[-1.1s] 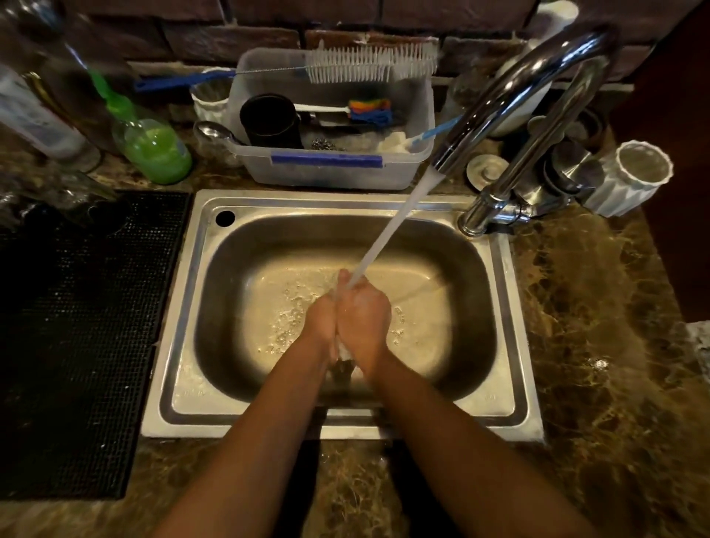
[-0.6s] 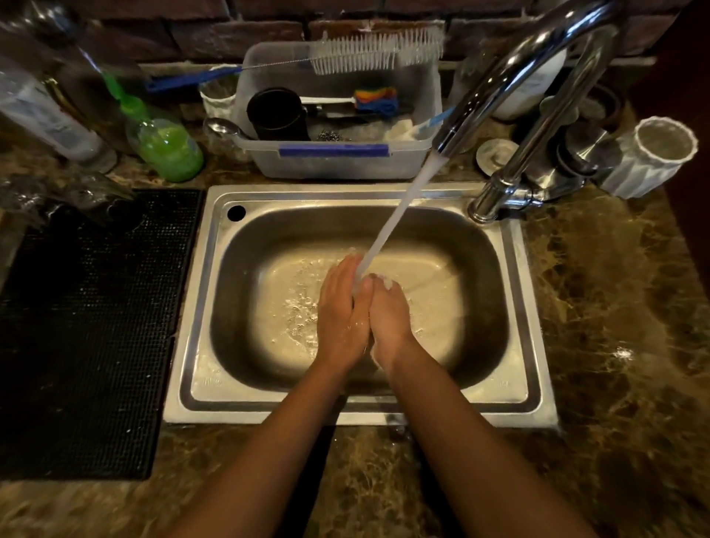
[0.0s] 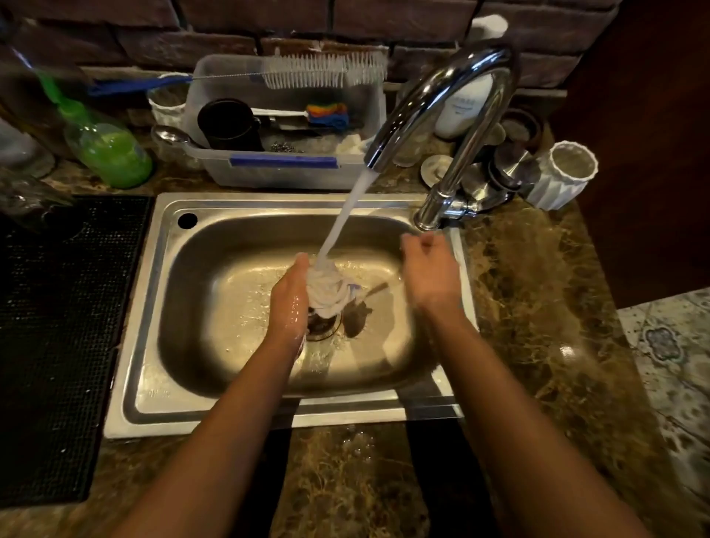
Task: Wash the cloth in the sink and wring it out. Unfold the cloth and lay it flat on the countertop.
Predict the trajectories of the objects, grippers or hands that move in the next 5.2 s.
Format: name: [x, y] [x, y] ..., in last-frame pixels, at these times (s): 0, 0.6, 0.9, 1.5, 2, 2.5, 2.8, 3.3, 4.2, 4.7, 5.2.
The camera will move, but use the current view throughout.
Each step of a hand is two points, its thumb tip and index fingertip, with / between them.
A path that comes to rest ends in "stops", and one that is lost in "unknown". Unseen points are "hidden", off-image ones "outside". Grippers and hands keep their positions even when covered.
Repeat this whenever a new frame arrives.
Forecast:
white cloth: [330, 288] [302, 272] [330, 275] [387, 272] [365, 277] [369, 273] [366, 265] [362, 258] [363, 274] [360, 277] [378, 250]
left hand: [302, 255]/[324, 268] [310, 258]/[298, 260] [327, 233]/[324, 245] [397, 280]/[383, 270] [371, 307]/[376, 298] [370, 300]/[361, 294] [358, 275]/[352, 260] [363, 249]/[350, 249] [369, 296]/[360, 301] [345, 287]/[346, 267] [380, 280]/[359, 243]
right hand: [407, 232]/[410, 240] [455, 194]/[497, 178] [312, 271]/[318, 241] [394, 206]/[397, 223] [390, 288]/[379, 219] [373, 285]/[376, 256] [360, 292]/[365, 279] [365, 289]/[366, 281] [390, 270]/[382, 259] [352, 306]/[355, 299] [389, 253]/[392, 252]

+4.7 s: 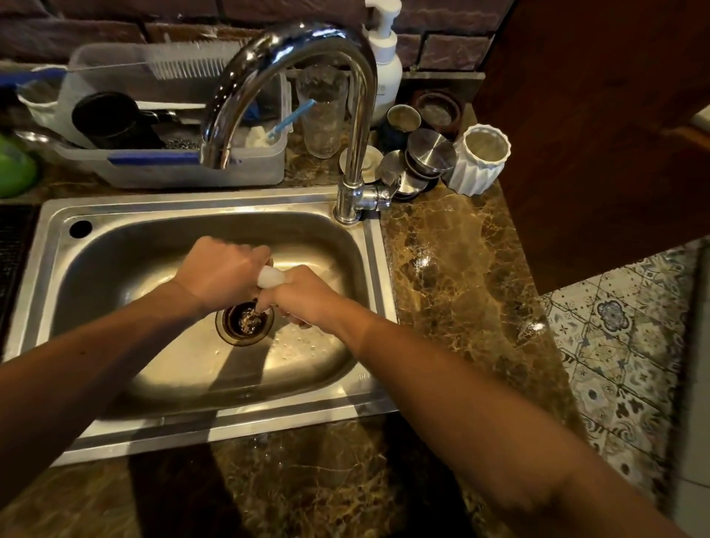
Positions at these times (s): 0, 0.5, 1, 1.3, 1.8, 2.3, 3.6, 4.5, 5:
white cloth: [272, 277] [279, 249] [413, 238] [492, 273] [434, 346] [274, 513] outside outside outside
left hand: [259, 289]/[257, 268] [289, 279]/[266, 242] [387, 216]/[402, 205] [450, 226]/[451, 188] [392, 275]/[381, 320] [259, 464]/[270, 420] outside outside outside
right hand: [260, 310]/[266, 301] [281, 252]/[289, 250] [443, 224]/[431, 207] [555, 216]/[506, 227] [471, 282]/[459, 310] [261, 429]/[339, 440] outside outside outside

